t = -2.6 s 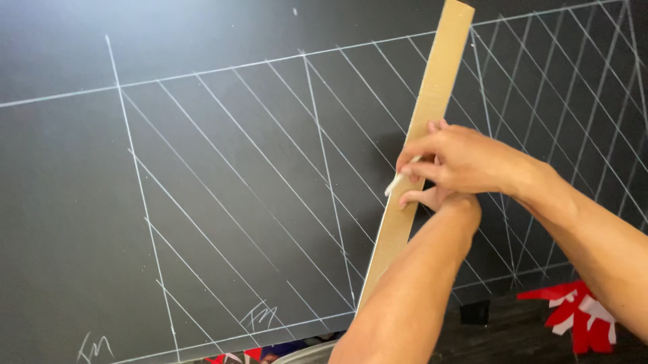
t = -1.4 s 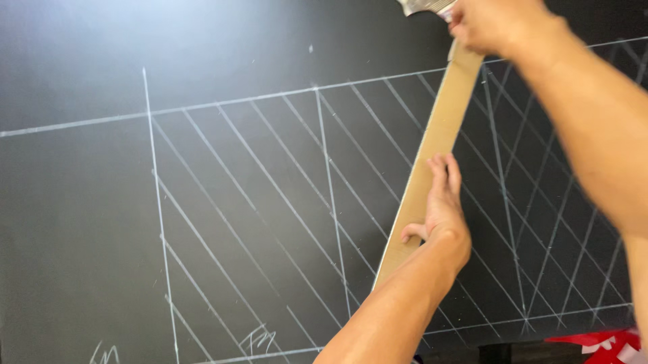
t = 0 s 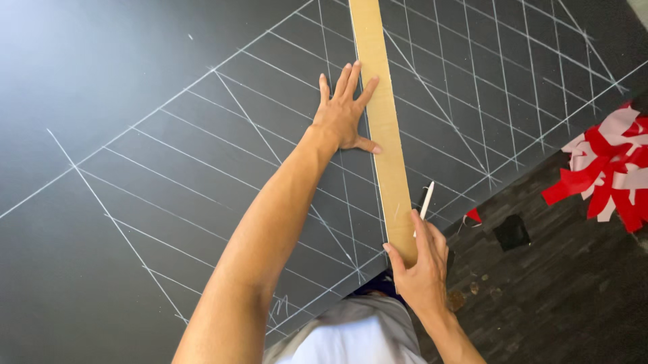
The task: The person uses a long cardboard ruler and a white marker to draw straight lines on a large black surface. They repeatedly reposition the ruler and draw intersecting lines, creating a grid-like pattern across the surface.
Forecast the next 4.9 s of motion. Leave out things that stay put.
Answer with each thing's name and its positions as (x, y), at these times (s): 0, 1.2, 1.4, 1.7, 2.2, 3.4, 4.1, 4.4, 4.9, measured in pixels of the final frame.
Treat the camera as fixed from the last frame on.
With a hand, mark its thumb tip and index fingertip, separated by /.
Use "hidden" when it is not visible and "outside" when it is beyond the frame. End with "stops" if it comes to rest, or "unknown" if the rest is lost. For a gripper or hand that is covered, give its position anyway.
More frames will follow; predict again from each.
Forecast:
long cardboard ruler: (381, 113) (377, 112) (380, 116) (380, 116) (377, 114) (378, 119) (378, 117) (381, 118) (394, 114)
white marker: (426, 201) (420, 202) (420, 204) (419, 205) (415, 197) (406, 156) (413, 190) (442, 255) (437, 199)
left hand: (378, 161)/(374, 77) (376, 161)/(370, 74) (374, 164)/(369, 79) (375, 162)/(368, 76) (371, 159)/(366, 72) (371, 173)/(365, 83) (370, 168)/(360, 96) (375, 170)/(370, 88) (395, 169)/(388, 81)
right hand: (387, 249)/(415, 214) (384, 250)/(408, 214) (383, 253)/(410, 219) (383, 250)/(409, 215) (380, 245)/(405, 210) (418, 180)/(416, 161) (434, 213)/(430, 197) (452, 287)/(451, 265) (401, 242)/(430, 208)

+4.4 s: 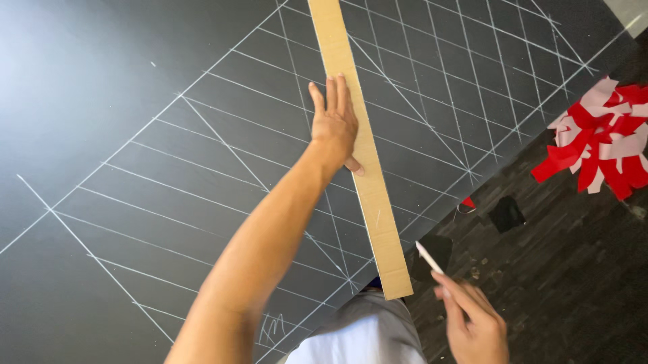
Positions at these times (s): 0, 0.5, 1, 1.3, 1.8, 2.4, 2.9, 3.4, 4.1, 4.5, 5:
long cardboard ruler: (355, 126) (366, 123) (368, 126) (369, 125) (368, 123) (372, 122) (370, 129) (365, 128) (365, 127) (370, 125) (390, 128)
white marker: (430, 260) (418, 204) (421, 205) (421, 203) (420, 202) (420, 201) (411, 196) (396, 148) (436, 273) hidden hidden
left hand: (355, 180)/(340, 97) (375, 176)/(356, 88) (375, 169)/(357, 91) (376, 168)/(359, 89) (374, 168)/(355, 90) (376, 177)/(357, 92) (371, 187)/(354, 98) (370, 187)/(354, 98) (368, 180)/(351, 93) (378, 172)/(352, 84) (384, 156)/(380, 100)
right hand: (444, 291)/(440, 269) (389, 252)/(412, 215) (390, 251)/(412, 215) (391, 251)/(412, 216) (392, 250)/(412, 215) (392, 249)/(411, 213) (424, 222)/(424, 201) (410, 168)/(407, 151) (461, 280)/(452, 268) (414, 243)/(404, 244) (430, 247)/(421, 245)

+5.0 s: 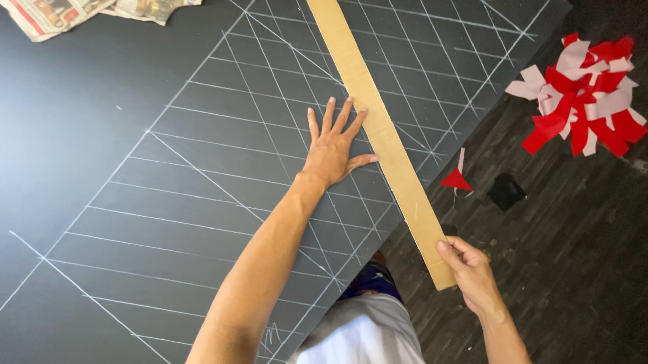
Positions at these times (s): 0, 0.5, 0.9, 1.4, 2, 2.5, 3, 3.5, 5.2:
long cardboard ruler: (381, 133) (382, 134) (382, 136) (380, 139) (376, 140) (376, 138) (376, 135) (429, 132) (508, 225)
white marker: hidden hidden hidden hidden (427, 189) (400, 142) (479, 207) hidden hidden
left hand: (379, 163)/(365, 109) (378, 164)/(365, 110) (378, 167)/(364, 112) (389, 174)/(357, 112) (388, 183)/(355, 117) (388, 183)/(356, 118) (386, 182)/(357, 116) (448, 262)/(412, 210) (538, 210)/(520, 201)
right hand: (441, 245)/(431, 244) (442, 244)/(432, 243) (441, 244)/(432, 245) (438, 245)/(430, 244) (444, 212)/(441, 193) (418, 158)/(412, 145) (470, 232)/(464, 218) (443, 279)/(458, 247) unknown

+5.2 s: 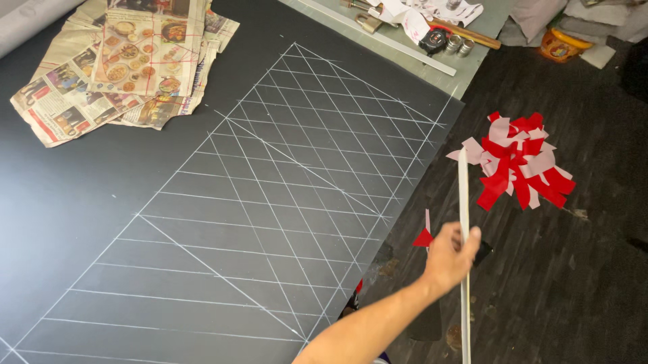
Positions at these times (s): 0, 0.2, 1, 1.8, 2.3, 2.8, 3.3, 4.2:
long cardboard ruler: (465, 253) (458, 258) (505, 270) (563, 282) (553, 268) (526, 180) (382, 210) (258, 285)
white marker: hidden hidden (543, 221) (641, 188) (523, 202) (566, 182) (456, 270) (339, 213)
left hand: (479, 235)/(468, 233) (463, 204)/(457, 201) (502, 297)/(485, 261) (413, 300)/(406, 279) (525, 301)/(516, 256) (489, 296)/(484, 279) (410, 247)/(417, 240) (253, 293)/(233, 280)

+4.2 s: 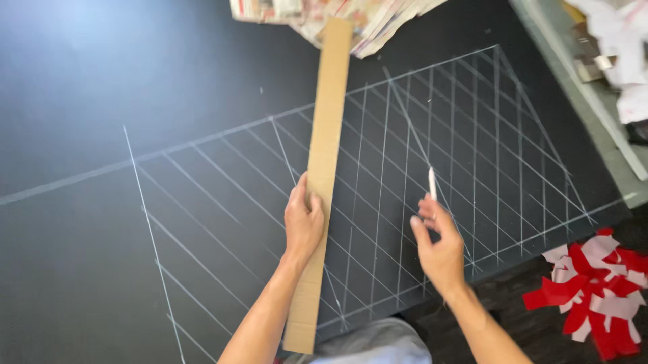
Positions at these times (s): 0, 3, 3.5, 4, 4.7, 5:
long cardboard ruler: (320, 187) (306, 168) (302, 164) (306, 161) (322, 182) (324, 177)
white marker: (432, 185) hidden hidden hidden (332, 25) (334, 19)
left hand: (313, 190)/(302, 167) (316, 260)/(303, 248) (311, 254)/(297, 242) (318, 244)/(309, 238) (355, 192)/(326, 185) (365, 168)/(328, 166)

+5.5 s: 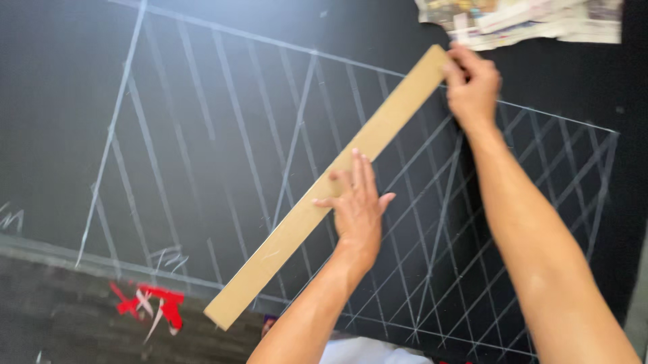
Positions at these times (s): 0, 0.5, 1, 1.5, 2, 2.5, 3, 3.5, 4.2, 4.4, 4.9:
long cardboard ruler: (332, 184) (339, 161) (338, 166) (334, 176) (317, 193) (333, 183) (334, 160) (323, 155) (340, 137) stops
white marker: (458, 32) (271, 200) (264, 213) (395, 83) (405, 82) (419, 81) (418, 62) (414, 55) (423, 44) (422, 50) (418, 52)
left hand: (392, 194)/(364, 154) (376, 191)/(360, 160) (366, 197)/(362, 159) (376, 196)/(350, 156) (377, 197)/(351, 156) (372, 201)/(362, 164) (323, 191)/(326, 169) (319, 180)/(318, 159) (310, 189)/(303, 170) stops
right hand: (447, 65)/(455, 43) (282, 189)/(272, 186) (276, 203)/(267, 200) (411, 68)/(402, 68) (399, 88)/(396, 82) (425, 113)/(417, 91) (427, 104)/(420, 79) (423, 94)/(415, 70) (428, 86)/(422, 63) (426, 85)/(420, 63) (422, 86)/(416, 63)

